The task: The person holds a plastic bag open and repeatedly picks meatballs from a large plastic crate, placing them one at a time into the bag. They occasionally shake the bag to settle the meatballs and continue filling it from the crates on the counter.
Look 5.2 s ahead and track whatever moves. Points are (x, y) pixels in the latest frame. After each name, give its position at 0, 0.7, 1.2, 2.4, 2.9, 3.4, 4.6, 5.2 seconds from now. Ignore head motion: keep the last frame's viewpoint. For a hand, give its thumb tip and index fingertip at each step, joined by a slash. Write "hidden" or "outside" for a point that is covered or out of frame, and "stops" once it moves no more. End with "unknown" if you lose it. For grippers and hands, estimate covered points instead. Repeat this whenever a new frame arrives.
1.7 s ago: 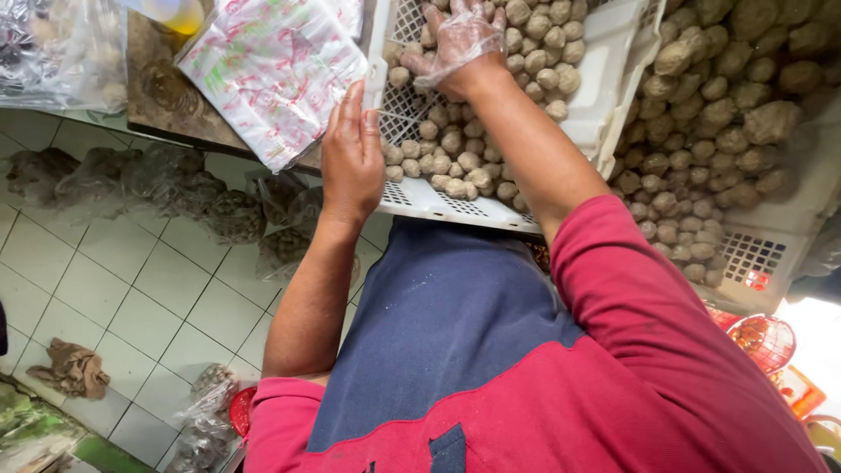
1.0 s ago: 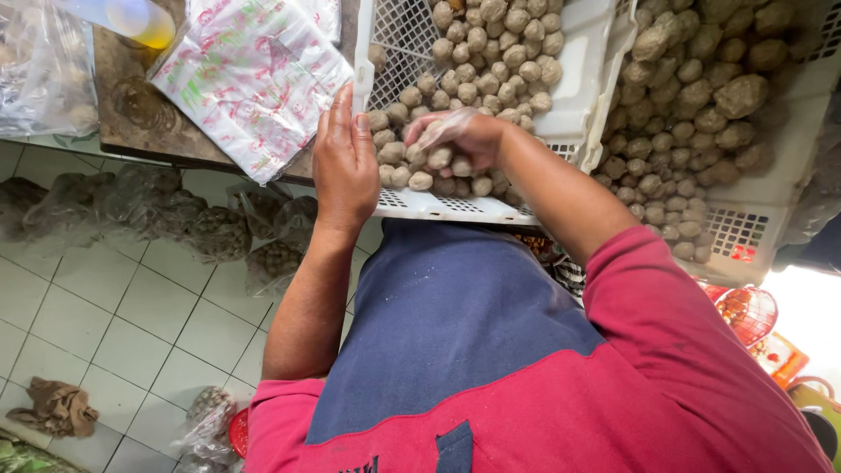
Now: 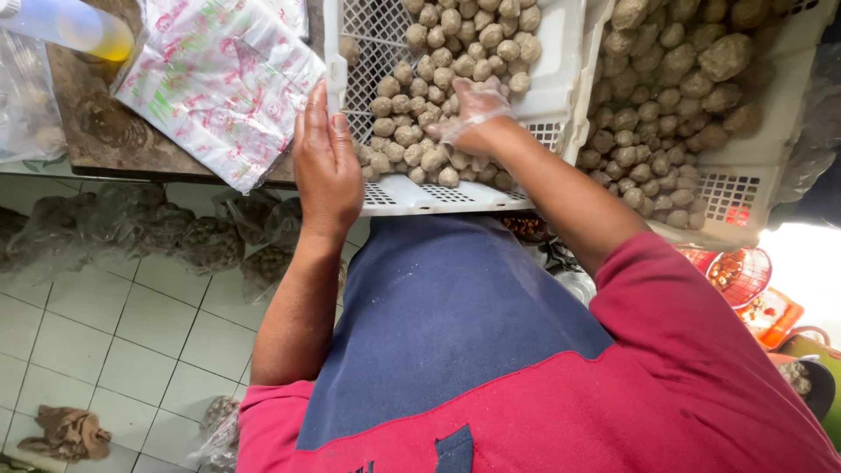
clear plastic bag with pink print: (221, 89) (221, 89) (221, 89) (227, 75) (257, 136) (358, 229) (211, 277) (220, 202)
left hand: (336, 116)/(321, 82) (280, 147)/(257, 118) (258, 134)/(247, 118) (275, 98)/(275, 99) (313, 190)/(319, 179) (355, 279)/(359, 245) (264, 284)/(277, 274) (255, 226)/(266, 216)
right hand: (430, 133)/(457, 82) (522, 122)/(497, 103) (578, 204)/(583, 167) (548, 265)/(562, 259) (382, 225)/(369, 211) (422, 268)/(411, 251) (286, 303)/(264, 253) (271, 223)/(265, 196)

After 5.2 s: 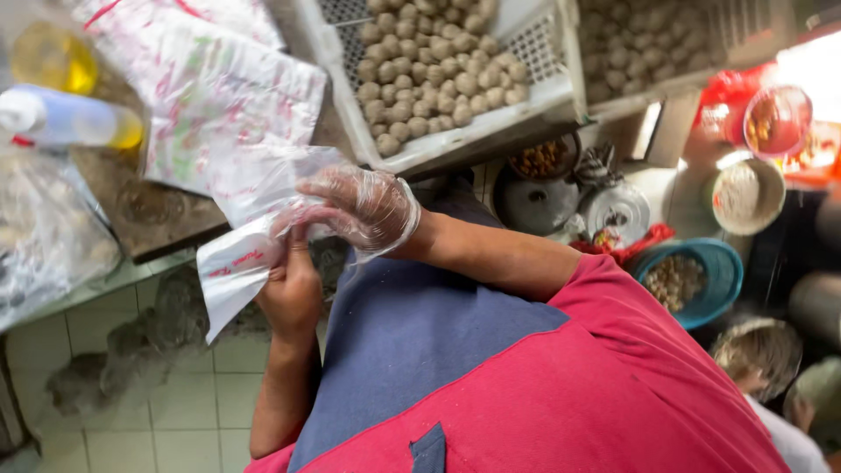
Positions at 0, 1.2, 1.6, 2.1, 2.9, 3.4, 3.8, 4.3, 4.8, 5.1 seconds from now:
clear plastic bag with pink print: (263, 217) (249, 160) (277, 154) (252, 119) (275, 106) (277, 116) (270, 116) (268, 130) (241, 135) (255, 143)
small bunch of grey meatballs: hidden hidden hidden hidden hidden hidden (438, 15) (334, 65) (225, 118) (259, 130)
round grey meatball: hidden hidden hidden hidden hidden hidden hidden hidden (424, 1) (218, 92)
left hand: (302, 225)/(308, 215) (303, 212)/(301, 218) (283, 243)/(223, 268) (245, 177)/(207, 165) (251, 123)/(239, 108) (233, 120)/(230, 108) (231, 124)/(230, 113) (194, 140)/(212, 115) (228, 161)/(175, 137) (228, 164)/(196, 146)
right hand: (316, 214)/(302, 185) (305, 161)/(300, 148) (245, 12)/(254, 23) (278, 158)/(264, 158) (430, 17)/(411, 7) (455, 52)/(454, 46) (426, 28)/(415, 23) (365, 11)/outside (410, 30)/(404, 25) (248, 67)/(219, 54)

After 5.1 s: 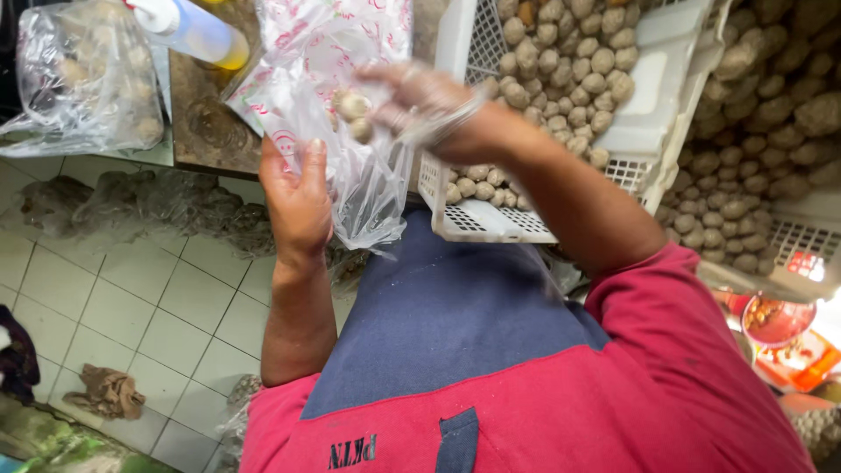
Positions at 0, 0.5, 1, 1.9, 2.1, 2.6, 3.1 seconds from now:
small bunch of grey meatballs: (359, 129) (338, 122) (339, 123) (334, 121) (334, 123) (323, 127) (315, 129)
round grey meatball: (350, 104) (342, 97) (337, 98) (339, 97) (339, 97) (329, 97) (326, 98)
left hand: (317, 146)/(297, 115) (306, 141)/(306, 114) (305, 134)/(305, 117) (275, 141)/(287, 159) (271, 142)/(284, 157) (262, 149)/(275, 153) (263, 132)/(283, 138)
right hand: (387, 98)/(369, 70) (510, 108)/(511, 102) (520, 100)/(513, 88) (505, 97)/(504, 60) (475, 109)/(460, 86) (497, 107)/(490, 96) (371, 97)/(351, 60)

